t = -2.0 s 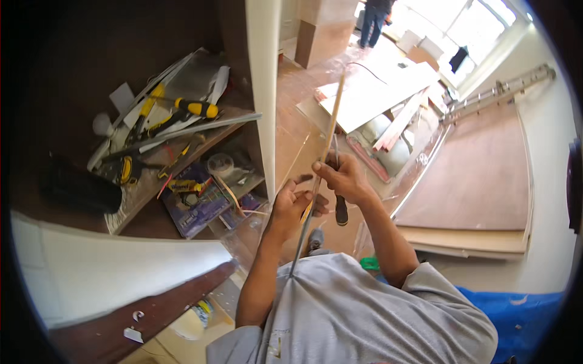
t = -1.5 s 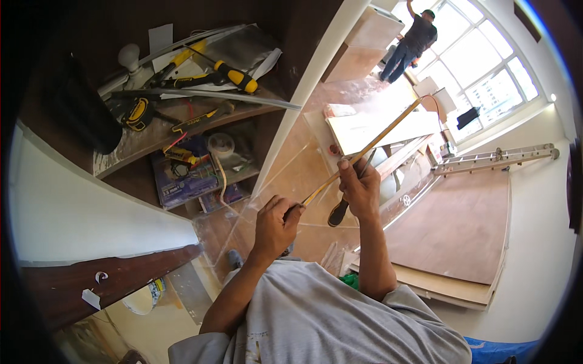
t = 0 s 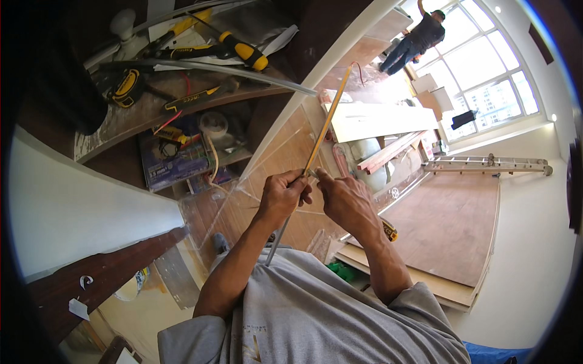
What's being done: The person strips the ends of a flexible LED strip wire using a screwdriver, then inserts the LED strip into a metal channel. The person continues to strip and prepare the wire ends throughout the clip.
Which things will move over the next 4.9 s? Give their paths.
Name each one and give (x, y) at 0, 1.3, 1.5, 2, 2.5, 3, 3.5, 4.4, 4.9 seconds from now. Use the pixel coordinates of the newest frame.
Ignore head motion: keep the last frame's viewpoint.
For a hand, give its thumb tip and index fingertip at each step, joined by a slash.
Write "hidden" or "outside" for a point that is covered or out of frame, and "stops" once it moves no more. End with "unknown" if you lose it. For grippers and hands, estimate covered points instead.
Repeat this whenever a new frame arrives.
orange LED strip in metal channel: (312, 159) (316, 171) (316, 172) (319, 175) (317, 179) (316, 179) (312, 180) (316, 179) (308, 179)
black and yellow INGCO screwdriver: (386, 228) (392, 227) (392, 228) (393, 224) (389, 232) (388, 227) (384, 228) (383, 237) (376, 244)
left hand: (307, 178)/(313, 182) (311, 188)/(320, 186) (311, 190)/(320, 186) (313, 192)/(322, 190) (306, 199)/(315, 197) (307, 200)/(314, 200) (300, 206)/(304, 207) (301, 207)/(308, 209) (296, 206)/(301, 203)
right hand: (327, 188)/(323, 173) (335, 198)/(333, 192) (334, 199)/(333, 195) (331, 201)/(332, 201) (331, 207)/(332, 205) (328, 205)/(327, 204) (327, 205)/(326, 204) (326, 209)/(326, 206) (327, 210)/(327, 203)

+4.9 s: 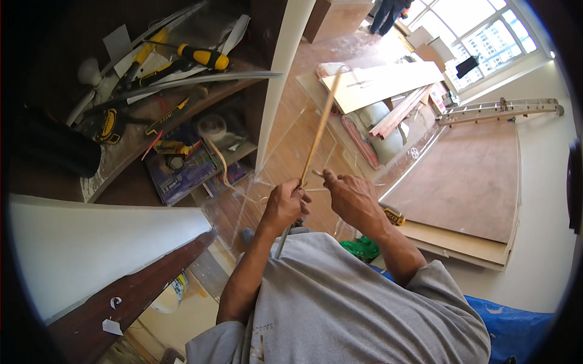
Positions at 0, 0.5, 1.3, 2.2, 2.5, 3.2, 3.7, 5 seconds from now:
orange LED strip in metal channel: (310, 159) (325, 153) (319, 153) (301, 154) stops
black and yellow INGCO screwdriver: (391, 215) (333, 208) (326, 205) (387, 212) (390, 204) (387, 196) (379, 188) (380, 196)
left hand: (303, 189)/(308, 185) (305, 193)/(310, 188) (300, 189)/(300, 190) (293, 186)/(295, 181) (297, 188)/(301, 184) (296, 183)/(305, 183) (295, 182)/(303, 182) (295, 189)/(304, 193)
right hand: (333, 188)/(332, 180) (314, 157)/(317, 170) (310, 150)/(315, 164) (332, 196)/(315, 172) (329, 195)/(314, 173) (320, 189)/(317, 177) (308, 185)/(310, 182) (312, 194)/(310, 188)

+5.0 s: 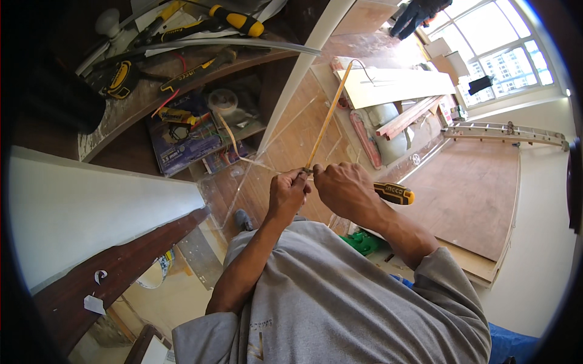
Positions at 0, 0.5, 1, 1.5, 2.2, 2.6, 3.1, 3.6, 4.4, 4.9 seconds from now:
orange LED strip in metal channel: (317, 144) (315, 145) (303, 144) (298, 134) (329, 131) (337, 100) outside hidden hidden hidden
black and yellow INGCO screwdriver: (392, 193) (393, 197) (390, 199) (365, 201) (323, 202) (350, 182) (381, 125) (404, 95) (361, 145) (369, 151)
left hand: (305, 173)/(313, 180) (303, 172)/(307, 184) (294, 169)/(301, 171) (282, 165)/(293, 166) (282, 181)/(282, 171) (294, 154)/(293, 148) (309, 116)/(311, 107) (218, 160)/(221, 116) (141, 246)/(137, 184) (156, 226)/(152, 189)
right hand: (324, 181)/(322, 174) (329, 187)/(330, 186) (329, 177)/(327, 171) (328, 173)/(325, 164) (311, 138)/(313, 154) (326, 111)/(326, 128) (382, 64)/(350, 73) (328, 144)/(326, 118) (241, 226)/(226, 197) (232, 231)/(219, 202)

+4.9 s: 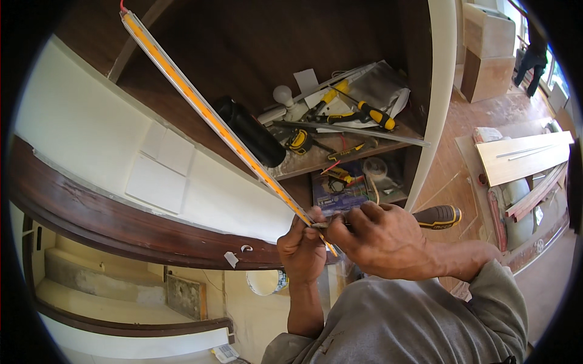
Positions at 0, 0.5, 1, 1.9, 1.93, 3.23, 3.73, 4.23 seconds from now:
orange LED strip in metal channel: (232, 142) (253, 145) (271, 163) (277, 157) (278, 156) (293, 157) (301, 189) (286, 189)
black and yellow INGCO screwdriver: (435, 217) (434, 231) (433, 235) (431, 233) (431, 232) (426, 231) (435, 242) (434, 244)
left hand: (309, 230)/(314, 212) (321, 223)/(327, 211) (312, 223)/(325, 205) (323, 221)/(330, 205) (324, 221)/(330, 205) (331, 224)/(335, 205) (328, 233)/(331, 211) (332, 240)/(334, 219)
right hand: (347, 244)/(346, 226) (350, 238)/(351, 226) (361, 243)/(357, 220) (352, 233)/(354, 218) (353, 232)/(355, 218) (356, 234)/(359, 225) (370, 250)/(370, 238) (366, 252)/(367, 241)

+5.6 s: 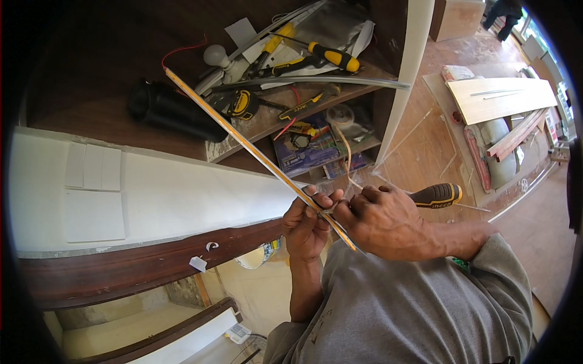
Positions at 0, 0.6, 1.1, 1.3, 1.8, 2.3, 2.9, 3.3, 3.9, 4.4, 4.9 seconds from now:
orange LED strip in metal channel: (261, 157) (271, 142) (257, 151) (258, 151) (273, 137) (259, 152) (262, 143) (267, 140) (271, 142) (239, 160) (251, 153)
left hand: (309, 210)/(311, 188) (321, 205)/(322, 184) (309, 204)/(311, 182) (310, 204)/(312, 184) (324, 199)/(325, 179) (315, 199)/(315, 178) (319, 200)/(321, 179) (321, 199)/(324, 177) (327, 197)/(323, 174) (313, 208)/(304, 174) (341, 212)/(328, 182)
right hand: (354, 221)/(353, 207) (356, 218)/(354, 202) (360, 218)/(359, 204) (359, 219)/(359, 206) (361, 214)/(361, 200) (367, 215)/(361, 193) (368, 217)/(364, 199) (370, 216)/(365, 195) (367, 209)/(364, 195) (350, 237)/(352, 216) (352, 230)/(360, 220)

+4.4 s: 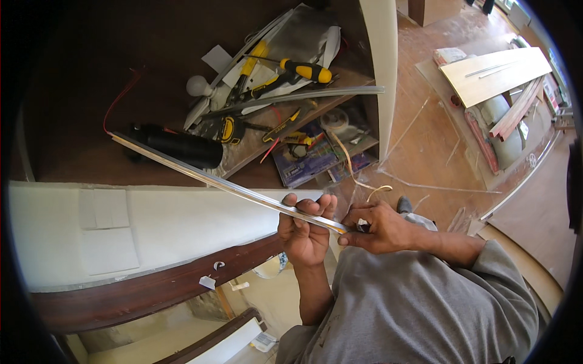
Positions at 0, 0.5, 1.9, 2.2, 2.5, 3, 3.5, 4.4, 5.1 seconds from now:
orange LED strip in metal channel: (230, 187) (242, 177) (253, 200) (260, 194) (256, 190) (247, 175) (256, 156) (263, 148) (270, 141)
black and yellow INGCO screwdriver: hidden hidden hidden hidden hidden (406, 222) (415, 190) (415, 197) (417, 198)
left hand: (302, 223)/(290, 192) (332, 223)/(318, 195) (325, 225)/(316, 210) (337, 227)/(326, 207) (349, 227)/(341, 206) (327, 231)/(322, 212) (314, 235)/(313, 214) (306, 234)/(305, 214) (312, 226)/(310, 211)
right hand: (343, 246)/(345, 225) (346, 239)/(356, 227) (362, 246)/(367, 236) (365, 243)/(371, 236) (367, 239)/(365, 229) (367, 195)/(374, 210) (362, 222)/(344, 210) (340, 233)/(325, 208) (340, 228)/(333, 206)

